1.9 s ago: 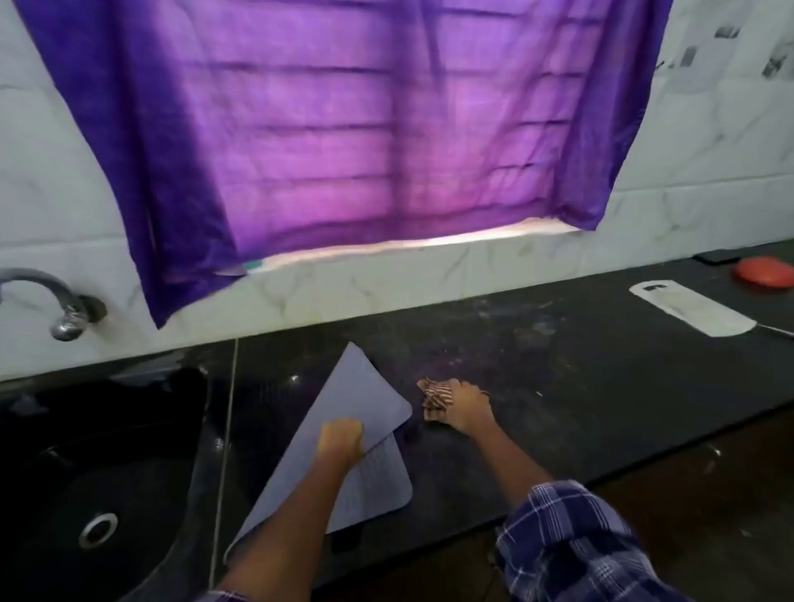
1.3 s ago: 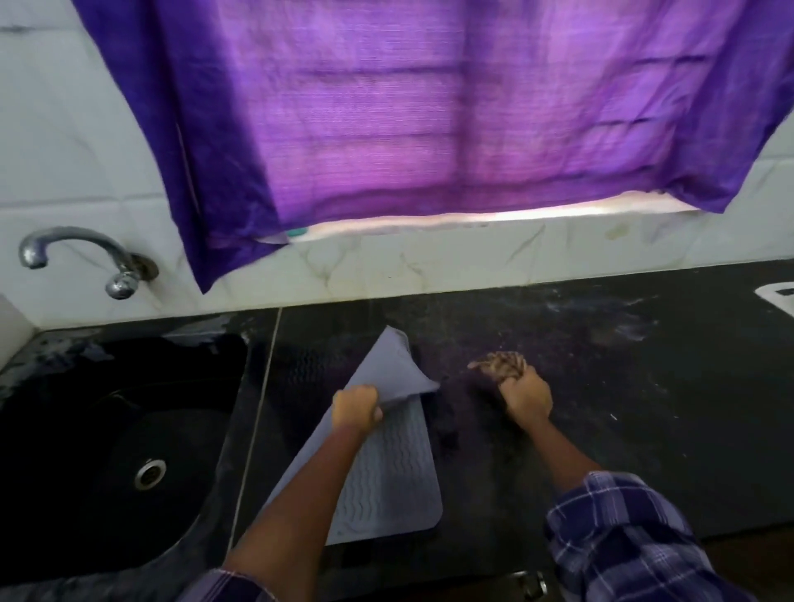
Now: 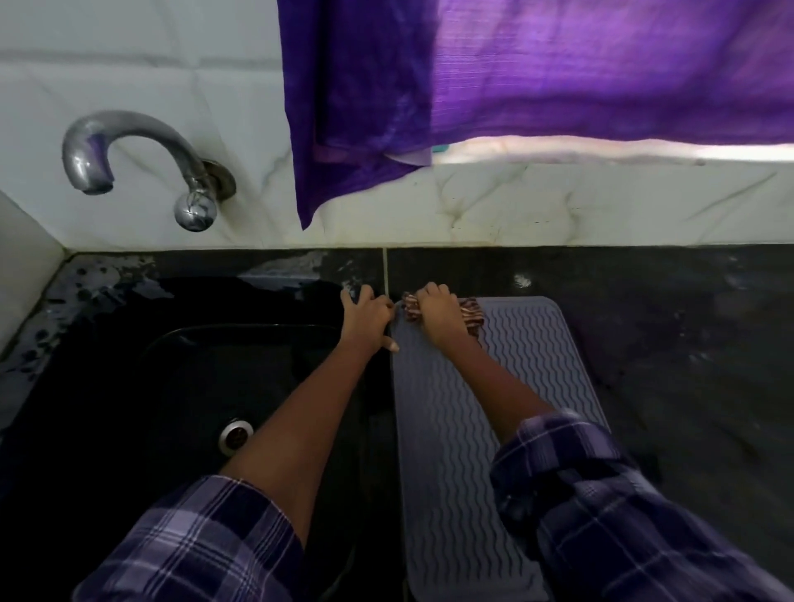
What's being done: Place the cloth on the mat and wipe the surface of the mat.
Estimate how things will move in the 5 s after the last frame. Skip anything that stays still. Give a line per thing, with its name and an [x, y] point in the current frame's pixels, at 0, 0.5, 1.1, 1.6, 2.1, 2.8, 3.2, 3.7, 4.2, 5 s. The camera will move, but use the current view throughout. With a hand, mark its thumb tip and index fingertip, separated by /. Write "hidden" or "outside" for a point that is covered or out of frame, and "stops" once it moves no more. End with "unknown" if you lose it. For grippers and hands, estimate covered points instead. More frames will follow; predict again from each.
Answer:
brown checked cloth: [444, 313] [438, 326] [445, 375] [442, 373] [436, 389] [429, 370] [451, 469] [450, 504] [453, 517] [534, 530]
left hand: [397, 347]/[390, 306] [398, 349]/[387, 305] [381, 318]/[390, 304] [374, 316]/[388, 309] [381, 315]/[389, 303] [396, 346]/[392, 317] [396, 360]/[399, 330] [395, 382]/[394, 344] [400, 403]/[405, 395] [527, 507]/[494, 515]
right hand: [422, 311]/[417, 296] [419, 331]/[418, 319] [427, 377]/[417, 369] [420, 372]/[411, 363] [422, 390]/[412, 383] [420, 369]/[422, 363] [443, 470]/[427, 464] [441, 508]/[430, 498] [434, 511]/[427, 503] [493, 541]/[490, 467]

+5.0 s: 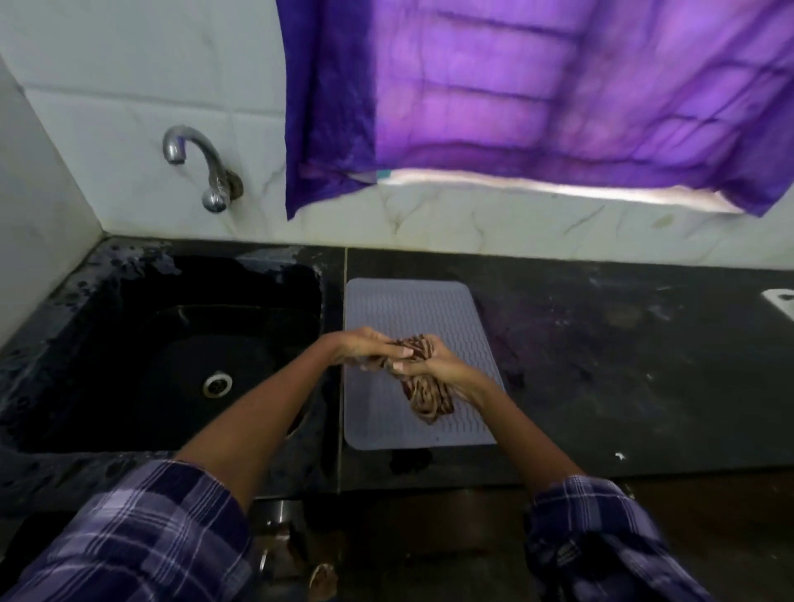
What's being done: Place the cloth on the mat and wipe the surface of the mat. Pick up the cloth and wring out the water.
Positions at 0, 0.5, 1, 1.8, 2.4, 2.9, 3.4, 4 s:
brown checked cloth: [419, 375] [412, 310] [409, 304] [429, 288] [414, 308] [416, 277] [404, 321] [405, 279]
left hand: [412, 353]/[396, 368] [377, 312]/[381, 316] [422, 271]/[416, 268] [427, 283]/[427, 273] [402, 290]/[415, 286] [410, 273]/[410, 266] [394, 297]/[394, 297] [351, 324]/[351, 283]
right hand: [392, 374]/[398, 349] [441, 322]/[432, 314] [416, 282]/[414, 273] [440, 256]/[439, 264] [422, 321]/[422, 298] [440, 286]/[432, 323] [386, 304]/[386, 295] [378, 270]/[377, 270]

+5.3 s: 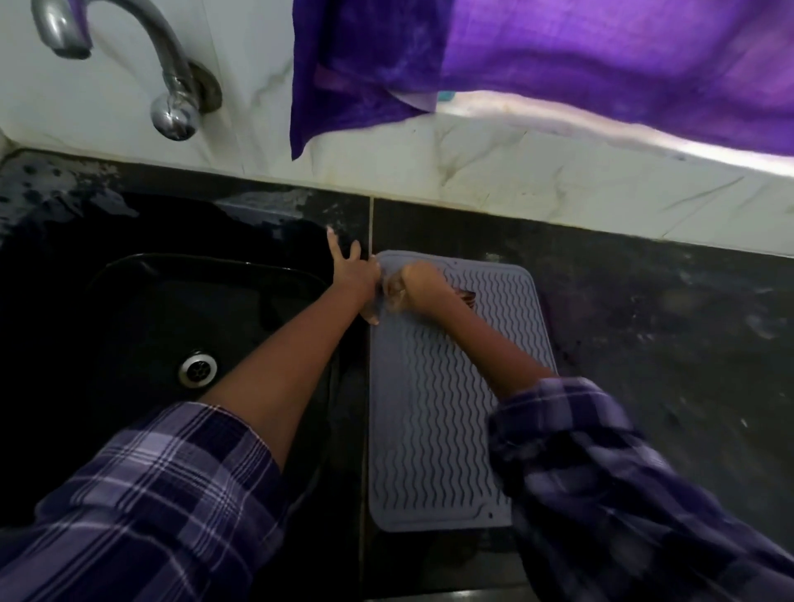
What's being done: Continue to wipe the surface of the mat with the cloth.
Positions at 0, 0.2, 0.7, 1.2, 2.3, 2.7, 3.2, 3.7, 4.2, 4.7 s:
brown checked cloth: [419, 293] [417, 371] [429, 382] [422, 370] [457, 458] [435, 472] [457, 520] [496, 510] [489, 356] [454, 291]
left hand: [374, 321]/[374, 260] [374, 324]/[375, 262] [375, 323]/[377, 260] [379, 358]/[373, 324] [390, 436]/[381, 368] [388, 430]/[380, 370] [385, 431]/[376, 370] [384, 436]/[374, 374] [394, 345]/[382, 317] [389, 327]/[381, 282]
right hand: [398, 293]/[401, 284] [401, 367]/[408, 356] [409, 384]/[413, 378] [404, 360]/[410, 353] [436, 450]/[434, 438] [416, 467]/[409, 449] [433, 522]/[417, 493] [480, 503]/[475, 489] [463, 344]/[461, 338] [427, 289]/[426, 281]

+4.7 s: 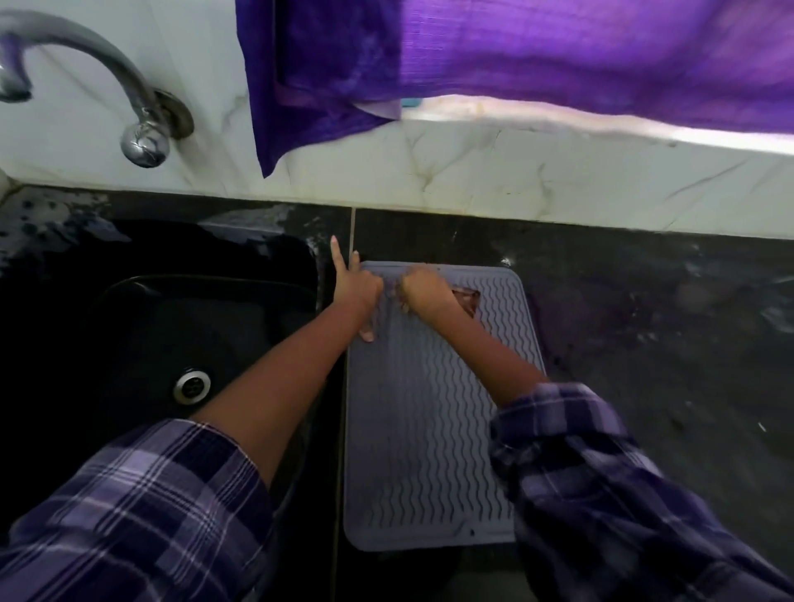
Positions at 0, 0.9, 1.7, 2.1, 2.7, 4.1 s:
brown checked cloth: [437, 298] [429, 290] [452, 308] [441, 289] [433, 312] [461, 527]
left hand: [368, 338]/[362, 293] [368, 343]/[360, 300] [364, 342]/[357, 310] [367, 343]/[359, 297] [366, 349]/[355, 297] [386, 459]/[389, 389]
right hand: [408, 297]/[409, 289] [401, 296]/[407, 289] [417, 300]/[429, 304] [418, 285]/[422, 279] [409, 306]/[414, 306] [445, 513]/[439, 498]

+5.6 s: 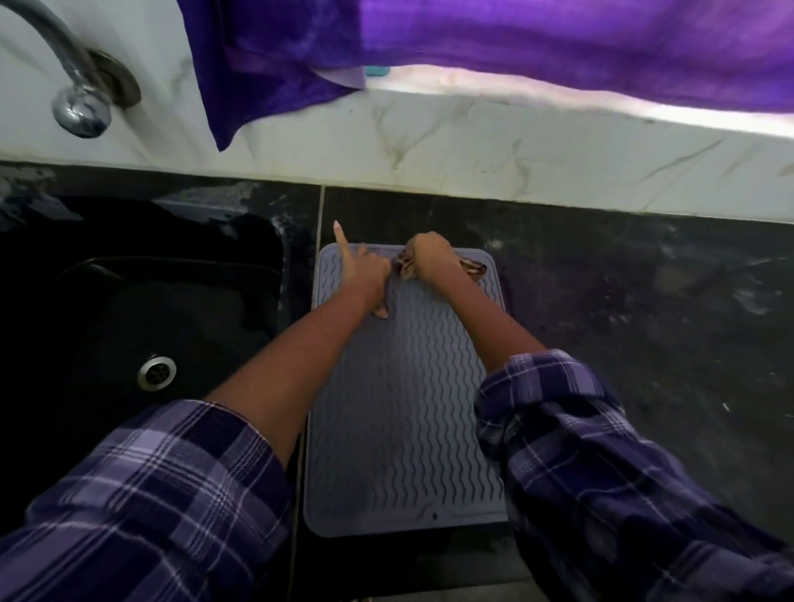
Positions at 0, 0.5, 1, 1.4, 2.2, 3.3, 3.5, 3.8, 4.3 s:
brown checked cloth: [437, 267] [437, 277] [454, 309] [446, 409] [446, 484] [479, 529] [471, 445] [467, 496] [496, 361]
left hand: [386, 319]/[372, 287] [384, 320]/[370, 291] [384, 319]/[369, 287] [386, 321]/[369, 287] [357, 379]/[353, 308] [359, 436]/[347, 378] [356, 436]/[345, 383] [359, 438]/[350, 376] [383, 352]/[369, 310]
right hand: [406, 262]/[413, 255] [405, 276]/[414, 266] [422, 296]/[427, 290] [421, 412]/[427, 391] [426, 479]/[431, 476] [454, 528]/[454, 497] [449, 445]/[454, 430] [449, 498]/[450, 480] [480, 333]/[480, 341]

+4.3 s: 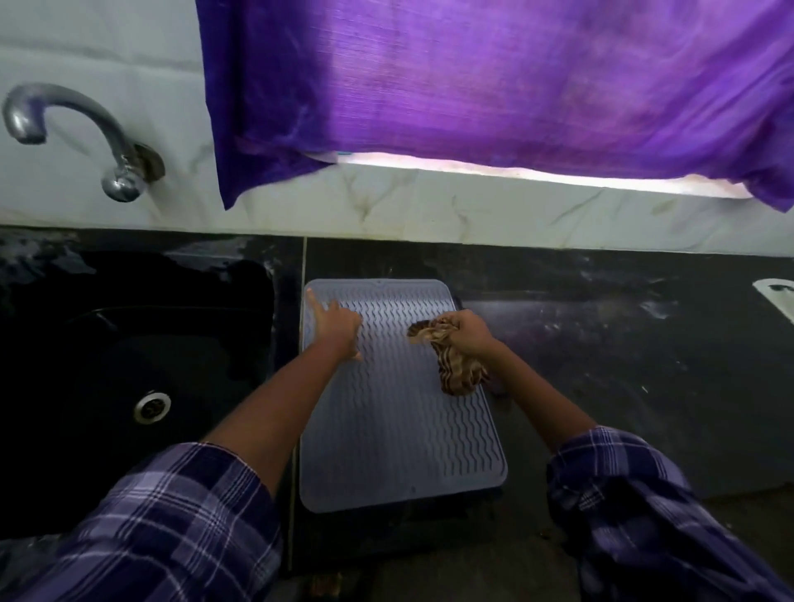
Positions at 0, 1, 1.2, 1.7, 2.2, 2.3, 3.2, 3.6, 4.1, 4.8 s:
brown checked cloth: [453, 355] [416, 289] [424, 323] [416, 306] [416, 294] [407, 299] [431, 423] [424, 367] [428, 395] [457, 402]
left hand: [362, 358]/[348, 327] [376, 336]/[362, 292] [376, 336]/[362, 289] [372, 337]/[361, 293] [373, 336]/[362, 293] [373, 336]/[362, 292] [366, 333]/[360, 315] [374, 413]/[367, 359] stops
right hand: [438, 334]/[438, 341] [393, 291]/[395, 290] [394, 315]/[396, 316] [398, 299]/[402, 301] [398, 287]/[398, 284] [389, 293]/[394, 288] [416, 424]/[417, 415] [412, 374]/[411, 363] [412, 388]/[412, 386] [435, 395]/[437, 399]

